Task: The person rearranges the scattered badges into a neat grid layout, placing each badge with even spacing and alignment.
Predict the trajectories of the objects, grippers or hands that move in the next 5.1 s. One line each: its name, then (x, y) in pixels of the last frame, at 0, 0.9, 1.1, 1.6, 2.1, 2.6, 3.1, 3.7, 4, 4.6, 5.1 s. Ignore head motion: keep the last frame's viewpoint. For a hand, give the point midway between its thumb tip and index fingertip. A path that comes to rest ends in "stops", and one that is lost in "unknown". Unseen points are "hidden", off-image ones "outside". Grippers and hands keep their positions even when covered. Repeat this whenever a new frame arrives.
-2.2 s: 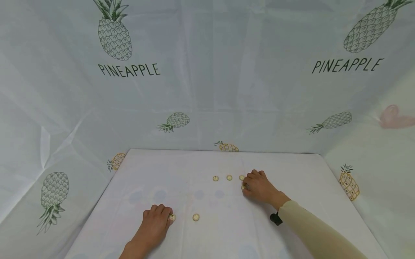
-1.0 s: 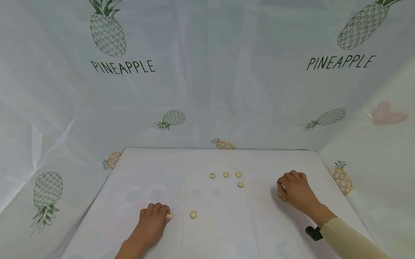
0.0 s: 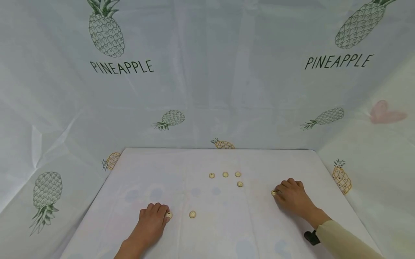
round cream badge: (274, 193) (270, 193) (270, 193) (269, 193) (261, 192) (250, 188) (237, 184) (227, 184) stops
right hand: (279, 197) (274, 197) (274, 197) (274, 198) (267, 194) (255, 189) (241, 186) (230, 187) (231, 188) (230, 188) (235, 184)

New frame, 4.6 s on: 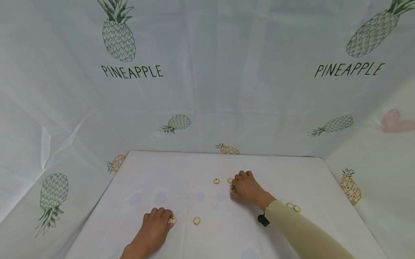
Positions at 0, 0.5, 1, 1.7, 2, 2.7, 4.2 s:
right hand: (235, 194) (241, 190) (264, 189) (295, 205) (296, 210) (289, 210) (285, 210)

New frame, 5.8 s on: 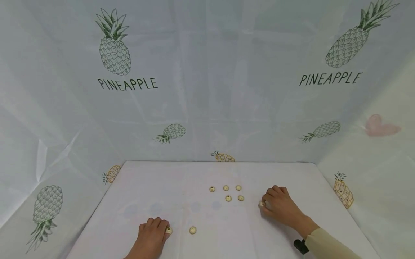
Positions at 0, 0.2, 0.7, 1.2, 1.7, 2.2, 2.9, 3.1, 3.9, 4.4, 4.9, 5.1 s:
round cream badge: (263, 204) (251, 200) (229, 197) (216, 197) stops
right hand: (266, 207) (254, 203) (234, 200) (219, 200) (215, 201) (215, 201) (215, 201) (214, 201) (227, 198) (244, 201) (276, 206) (289, 209)

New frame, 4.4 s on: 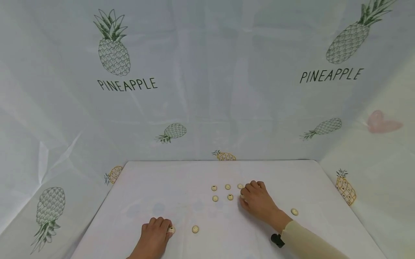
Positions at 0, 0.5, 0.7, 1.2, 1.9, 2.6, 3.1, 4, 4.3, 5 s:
right hand: (245, 200) (278, 205) (292, 208) (301, 217) (297, 216) stops

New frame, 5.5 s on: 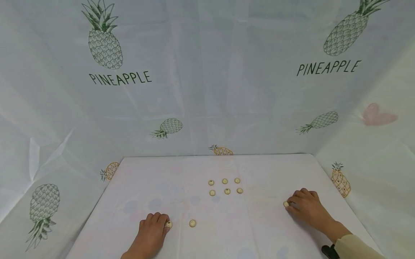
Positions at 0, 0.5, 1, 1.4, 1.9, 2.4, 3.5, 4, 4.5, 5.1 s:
round cream badge: (287, 204) (285, 204) (285, 204) (284, 203) (277, 200) (262, 199) (242, 201) stops
right hand: (291, 210) (290, 209) (291, 207) (290, 205) (283, 203) (267, 201) (246, 203) stops

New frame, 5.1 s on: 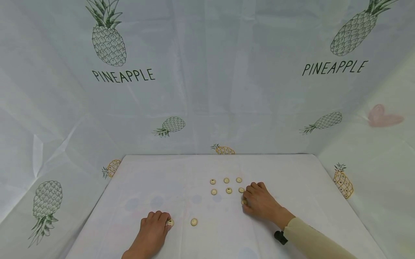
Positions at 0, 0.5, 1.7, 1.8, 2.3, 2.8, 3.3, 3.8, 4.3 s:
right hand: (248, 205) (246, 203) (199, 220) (197, 222) (195, 226) (195, 223) (198, 218) stops

